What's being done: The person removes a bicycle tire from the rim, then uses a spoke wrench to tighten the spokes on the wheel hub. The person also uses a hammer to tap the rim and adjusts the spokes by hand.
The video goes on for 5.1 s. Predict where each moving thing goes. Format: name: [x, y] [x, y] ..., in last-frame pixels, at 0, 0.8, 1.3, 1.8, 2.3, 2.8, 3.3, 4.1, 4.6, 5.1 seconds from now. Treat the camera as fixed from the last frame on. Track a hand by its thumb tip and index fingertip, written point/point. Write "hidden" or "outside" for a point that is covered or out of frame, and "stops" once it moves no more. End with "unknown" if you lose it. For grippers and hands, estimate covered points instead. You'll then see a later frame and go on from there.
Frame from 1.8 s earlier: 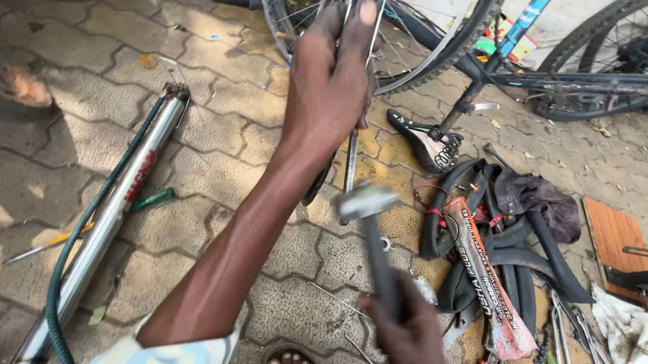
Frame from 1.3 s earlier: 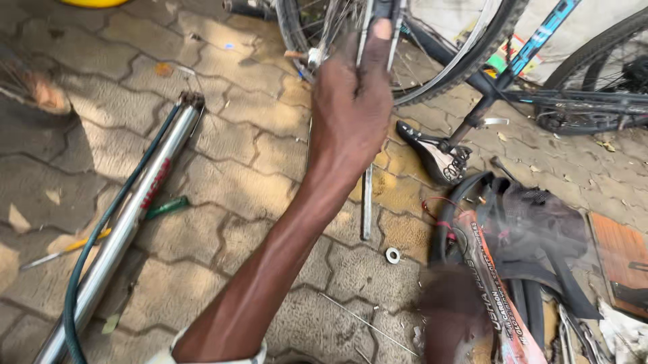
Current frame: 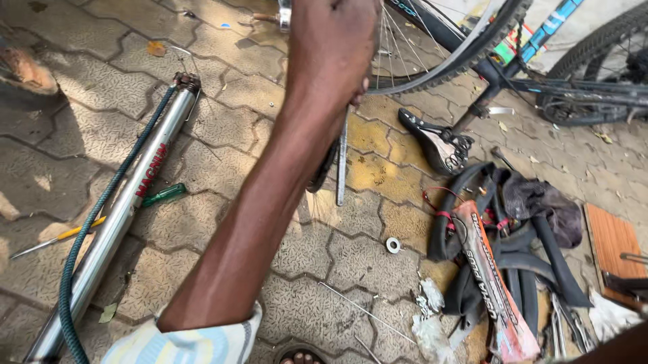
bicycle wheel without tire: [329, 131] [332, 131] [310, 104] [282, 69] [263, 86] [272, 38] [295, 73] [293, 57] [291, 79] [260, 110]
hammer with dark handle: hidden hidden [354, 237] [345, 170] [395, 227] [485, 181] [336, 233] [381, 229] [352, 185] [404, 242]
left hand: outside/[367, 41] [368, 1]/[377, 21] unknown
right hand: [537, 252]/[577, 251] [586, 226]/[617, 215] [362, 283]/[370, 270] [354, 213]/[360, 203] [372, 269]/[382, 259] [423, 224]/[436, 225] [345, 268]/[352, 261] [373, 271]/[380, 267] [365, 230]/[372, 224] [391, 268]/[416, 264]

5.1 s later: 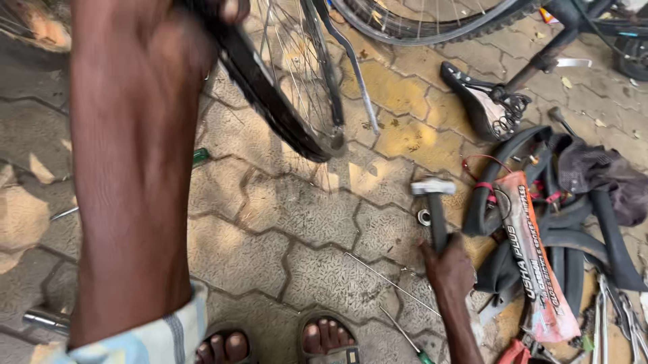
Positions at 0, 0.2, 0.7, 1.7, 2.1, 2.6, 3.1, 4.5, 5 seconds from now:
bicycle wheel without tire: [283, 66] [277, 81] [293, 99] [291, 99] [292, 103] [307, 105] [315, 107] [324, 108] [325, 111]
hammer with dark handle: [436, 212] [450, 209] stops
long metal freewheel wrench: [351, 56] [351, 56] [355, 125] [354, 134] [362, 130] [374, 140] [369, 151] [359, 161] [370, 160]
left hand: outside outside [84, 57]/[160, 84] [168, 99]/[144, 97] [256, 123]/[214, 94] [319, 186]/[284, 147] unknown
right hand: [420, 239]/[447, 235] [414, 162]/[438, 151] [370, 164]/[378, 172] [352, 161]/[358, 178] [367, 166]/[368, 189] [360, 163]/[360, 187] [363, 167]/[366, 190] [364, 174]/[364, 198] [368, 176]/[364, 199]

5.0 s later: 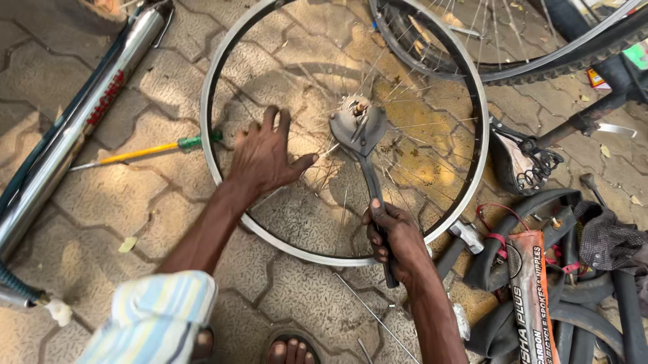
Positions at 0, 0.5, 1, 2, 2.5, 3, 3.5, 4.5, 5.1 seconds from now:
left hand: [309, 161]/[282, 114] [329, 199]/[334, 175] unknown
right hand: [375, 201]/[366, 223] [385, 201]/[378, 218] [379, 192]/[375, 218] stops

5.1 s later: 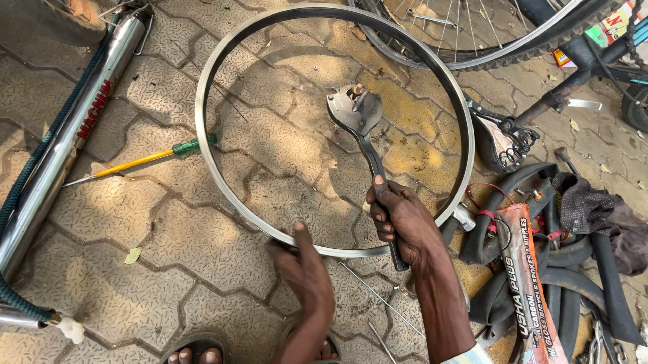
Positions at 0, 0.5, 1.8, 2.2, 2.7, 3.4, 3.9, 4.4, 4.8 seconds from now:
long metal freewheel wrench: [373, 162] [374, 160] [416, 315] stops
left hand: [299, 227]/[284, 234] outside [238, 177]/[214, 159] [298, 188]/[280, 175] [307, 196]/[288, 156] [307, 186]/[289, 161] [311, 191]/[294, 162] [311, 190]/[294, 165] [358, 206]/[322, 176]
right hand: [376, 178]/[371, 201] [378, 177]/[372, 198] [469, 296]/[474, 297] [348, 210]/[356, 195] [368, 204]/[369, 197] [379, 183]/[374, 180] [336, 199]/[306, 181] [358, 115]/[373, 113] [444, 167]/[441, 165]

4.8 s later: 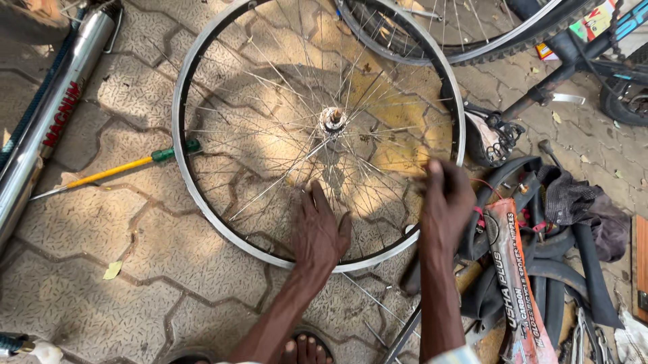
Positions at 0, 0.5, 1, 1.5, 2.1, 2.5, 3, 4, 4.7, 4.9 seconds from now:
bicycle wheel without tire: [324, 123] [336, 138] [359, 98] [329, 155] [333, 145] [330, 147] [328, 148] [331, 147] stops
thin metal spoke: hidden hidden hidden [571, 226] [440, 162] [416, 155] [407, 145] [421, 165] [454, 137] [410, 148]
left hand: [348, 206]/[310, 177] [337, 211]/[324, 189] [322, 158]/[324, 141] [319, 229]/[319, 201] [350, 185]/[323, 128] [320, 183]/[336, 134] [323, 158]/[342, 130] [316, 160]/[344, 131] [289, 164]/[327, 120] [289, 162]/[332, 120]
right hand: [433, 165]/[430, 162] [426, 208]/[429, 201] [371, 183]/[378, 169] [562, 230]/[575, 209] [415, 152]/[406, 150] [390, 146]/[385, 144] [369, 132]/[368, 131] [401, 164]/[394, 161] [393, 134]/[395, 132] [371, 135]/[370, 134]

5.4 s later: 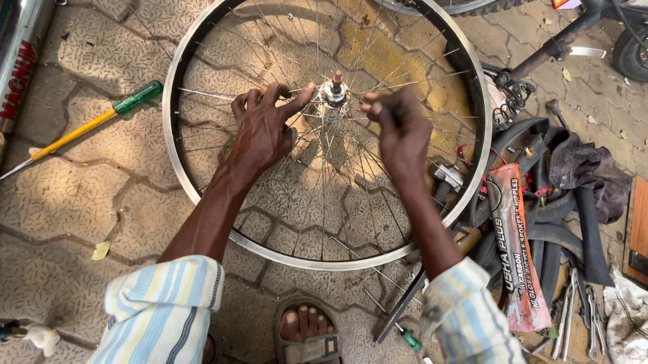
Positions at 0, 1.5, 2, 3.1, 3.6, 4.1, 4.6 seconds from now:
thin metal spoke: [405, 107] [392, 128] [426, 132] [395, 136] [396, 151] [408, 133] [390, 169]
left hand: [284, 124]/[330, 77] [285, 128]/[331, 75] [287, 127]/[331, 74] [291, 132]/[327, 84] [332, 131]/[307, 83] [328, 142]/[313, 86] [338, 136]/[314, 110]
right hand: [378, 96]/[376, 105] [373, 107]/[374, 114] [384, 111]/[388, 112] [373, 119]/[370, 123] [382, 137]/[379, 140] [385, 123]/[380, 130] [372, 134]/[366, 132]

